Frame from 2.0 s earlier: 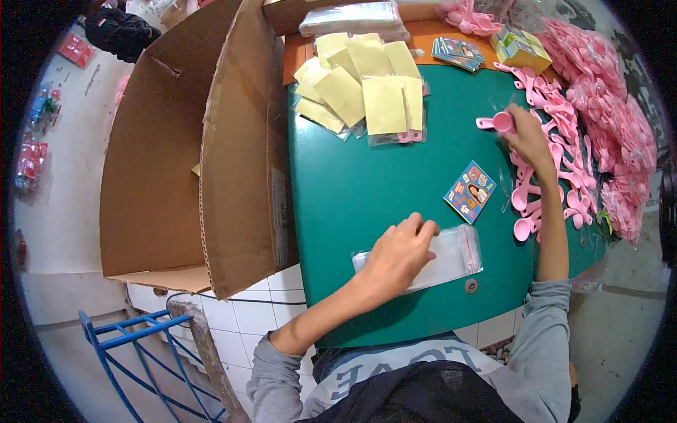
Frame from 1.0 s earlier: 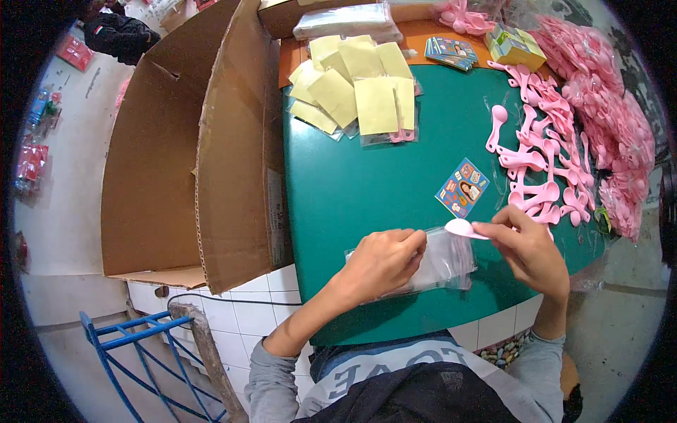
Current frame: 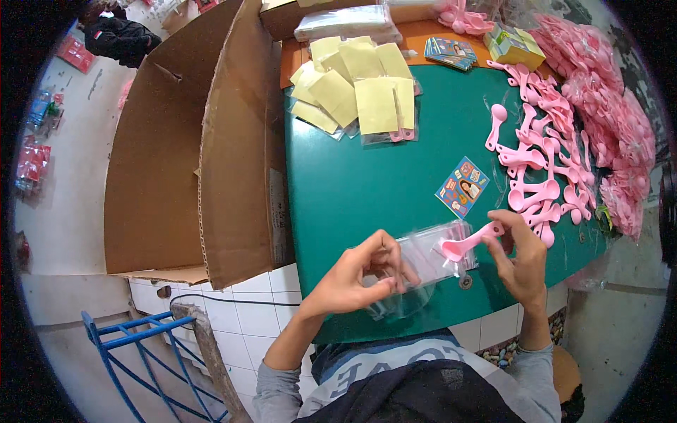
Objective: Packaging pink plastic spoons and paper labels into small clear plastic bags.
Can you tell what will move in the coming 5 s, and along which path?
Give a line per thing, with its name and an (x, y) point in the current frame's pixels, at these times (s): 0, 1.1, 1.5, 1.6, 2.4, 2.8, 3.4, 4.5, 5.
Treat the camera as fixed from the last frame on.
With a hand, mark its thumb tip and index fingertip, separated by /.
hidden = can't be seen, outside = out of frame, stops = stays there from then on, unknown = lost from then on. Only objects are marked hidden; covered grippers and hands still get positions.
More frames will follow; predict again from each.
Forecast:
pink plastic spoon: (470, 242) (443, 271) (400, 319) (387, 315) (389, 255) (406, 263) (407, 273) (424, 219) (414, 218)
small clear plastic bag: (400, 288) (426, 279) (382, 335) (368, 328) (392, 239) (413, 253) (421, 257) (435, 216) (401, 201)
printed paper label with yellow back: (462, 187) (462, 187) (462, 187) (462, 187) (460, 205) (439, 239) (438, 249) (429, 209) (399, 184)
left hand: (397, 276)/(398, 262) (431, 269)/(431, 256) (377, 315)/(366, 306) (364, 305)/(355, 297) (396, 217)/(406, 220) (424, 246)/(424, 234) (430, 247)/(433, 221) (390, 243)/(372, 194) (383, 271)/(378, 230)
right hand: (487, 236)/(494, 215) (464, 269)/(488, 240) (553, 135)/(556, 135) (527, 150)/(533, 137) (463, 199)/(473, 186) (448, 244)/(450, 218) (461, 246)/(463, 229) (451, 220)/(464, 213) (410, 260)/(408, 246)

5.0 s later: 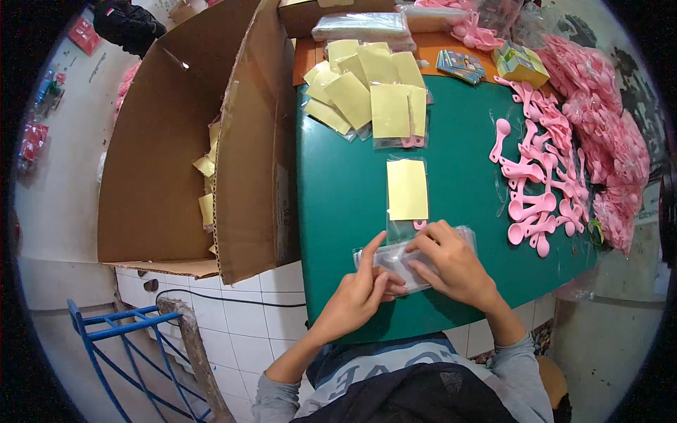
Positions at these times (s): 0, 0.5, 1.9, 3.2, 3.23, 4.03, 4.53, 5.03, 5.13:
pink plastic spoon: (420, 223) (419, 244) (420, 256) (415, 276) (414, 277) (415, 276) (387, 155) stops
small clear plastic bag: (407, 206) (408, 220) (404, 233) (394, 243) (394, 243) (396, 243) (374, 126) stops
printed paper label with yellow back: (407, 189) (406, 208) (400, 220) (394, 238) (394, 238) (395, 239) (374, 123) stops
pink plastic spoon: (499, 139) (499, 139) (499, 139) (499, 139) (499, 139) (499, 139) (499, 139) (515, 125) (523, 112)
left hand: (387, 274)/(383, 234) (386, 264)/(382, 233) (390, 268)/(368, 218) (384, 283)/(380, 276) (385, 282)/(380, 276) (377, 275)/(374, 244) (367, 165)/(359, 145) (436, 260)/(438, 238) (436, 260)/(438, 238)
right hand: (414, 264)/(413, 250) (404, 299)/(408, 283) (408, 311)/(412, 299) (418, 275)/(419, 270) (419, 274)/(419, 269) (419, 269)/(418, 236) (472, 79)/(474, 65) (511, 142)/(522, 145) (528, 137)/(529, 141)

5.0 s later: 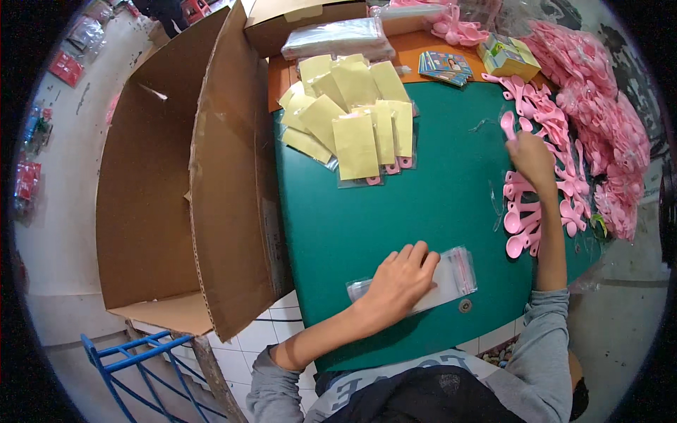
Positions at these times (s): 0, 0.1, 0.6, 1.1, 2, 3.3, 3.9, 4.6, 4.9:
pink plastic spoon: (509, 129) (517, 117) (490, 264) (481, 253) (474, 250) (387, 299) (393, 282) (387, 282) (398, 287)
small clear plastic bag: (436, 277) (436, 277) (429, 280) (417, 274) (411, 276) (404, 271) (399, 260) (394, 264) (409, 267)
printed paper label with yellow back: hidden hidden hidden hidden hidden (447, 77) (453, 227) (423, 239) (430, 258)
left hand: (433, 280)/(434, 259) (433, 280)/(434, 259) (428, 262)/(430, 250) (425, 254)/(422, 246) (424, 258)/(421, 225) (398, 258)/(393, 227) (396, 236)/(402, 229) (394, 237)/(394, 229) (407, 249)/(410, 233)
right hand: (506, 144)/(517, 146) (523, 140)/(525, 142) (519, 230)/(516, 220) (510, 223)/(513, 211) (515, 217)/(521, 202) (466, 63)/(464, 63) (495, 196)/(495, 189) (468, 177)/(457, 163) (457, 239)/(453, 229)

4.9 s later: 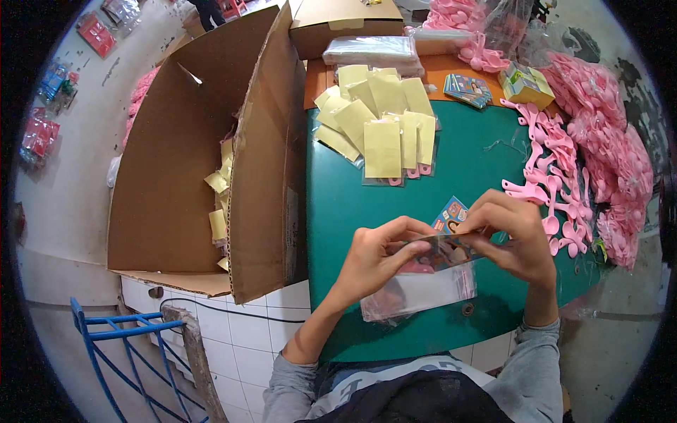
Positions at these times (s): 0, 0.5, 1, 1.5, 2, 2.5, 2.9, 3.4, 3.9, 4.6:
pink plastic spoon: (415, 266) (423, 271) (427, 280) (426, 265) (417, 281) (408, 277) (417, 272) (420, 279) (420, 283) (398, 173)
small clear plastic bag: (423, 257) (437, 254) (439, 272) (412, 246) (404, 259) (400, 253) (405, 249) (405, 249) (402, 250) (385, 146)
printed paper label with yellow back: (442, 251) (437, 247) (425, 263) (411, 230) (404, 246) (401, 238) (405, 236) (405, 242) (403, 244) (384, 142)
left hand: (422, 242)/(425, 229) (419, 255)/(403, 226) (399, 282)/(387, 229) (389, 309)/(382, 272) (387, 301)/(385, 267) (385, 286)/(393, 268) (387, 285)/(401, 280) (393, 296)/(390, 287) (393, 285)/(383, 273) (396, 215)/(392, 188)
right hand: (468, 234)/(465, 223) (444, 253)/(451, 240) (453, 265)/(458, 257) (412, 314)/(412, 296) (400, 323)/(406, 313) (525, 208)/(523, 210) (422, 292)/(428, 268) (426, 285)/(431, 279) (428, 272)/(434, 268) (513, 200)/(508, 181)

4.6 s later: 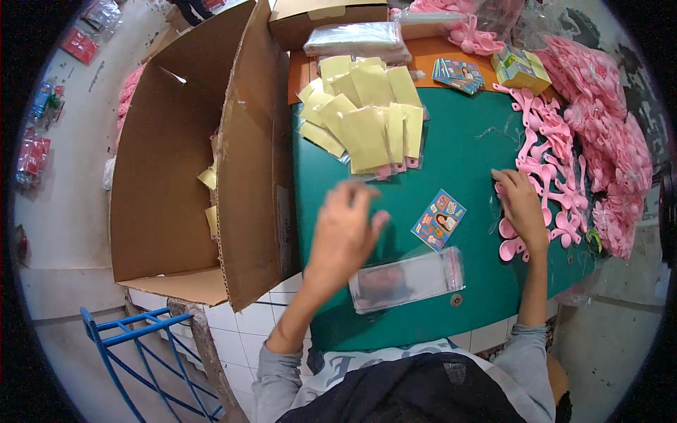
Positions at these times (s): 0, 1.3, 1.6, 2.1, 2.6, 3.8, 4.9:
pink plastic spoon: (381, 170) (371, 198) stops
small clear plastic bag: (366, 143) (339, 187) stops
printed paper label with yellow back: (365, 139) (336, 183) stops
printed paper label with yellow back: (439, 219) (439, 219) (439, 219) (436, 229) (453, 242) (435, 256) (422, 259)
pink plastic spoon: hidden (423, 272) (402, 282) (392, 280) (395, 279) (402, 279) (422, 273)
small clear plastic bag: (407, 280) (399, 293) (401, 283) (400, 268) (402, 266) (416, 267) (431, 267)
left hand: (380, 213)/(374, 186) (419, 268)/(422, 241) (407, 262)/(418, 261) (392, 243)/(411, 241) (399, 243)/(411, 245) (408, 257)/(411, 251) (392, 274)/(383, 233)
right hand: (502, 190)/(496, 171) (446, 245)/(446, 229) (436, 259)/(438, 238) (441, 228)/(448, 206) (450, 244)/(463, 221) (452, 254)/(455, 236) (444, 260)/(448, 252)

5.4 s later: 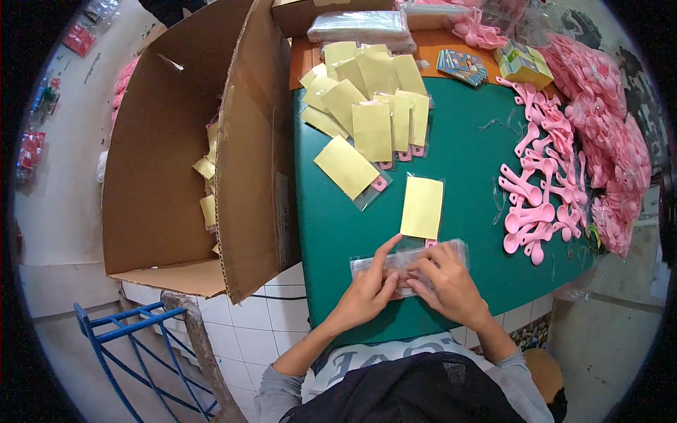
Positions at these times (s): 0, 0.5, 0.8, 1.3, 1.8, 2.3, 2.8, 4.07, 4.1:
printed paper label with yellow back: (422, 207) (418, 213) (414, 210) (412, 235) (403, 238) (399, 239) (376, 137) (360, 152) (360, 152)
pink plastic spoon: (431, 243) (425, 248) (420, 250) (433, 269) (427, 272) (423, 273) (397, 168) (392, 171) (392, 171)
small clear plastic bag: (421, 220) (417, 224) (412, 226) (414, 249) (404, 243) (399, 244) (379, 143) (365, 158) (365, 158)
small clear plastic bag: hidden hidden hidden hidden hidden hidden (414, 271) (411, 247) (411, 247)
left hand: (397, 272)/(396, 233) (400, 262)/(398, 223) (394, 258)/(407, 244) (390, 289)/(398, 265) (401, 284)/(396, 279) (392, 281)/(384, 276) (396, 207)/(394, 175) (420, 234)/(415, 220) (419, 234)/(415, 219)
right hand: (414, 283)/(415, 266) (409, 292)/(412, 282) (517, 174)/(520, 174) (434, 284)/(439, 275) (427, 273)/(432, 269) (421, 270)/(425, 262) (498, 178)/(500, 156) (500, 224)/(501, 217) (500, 224)/(500, 217)

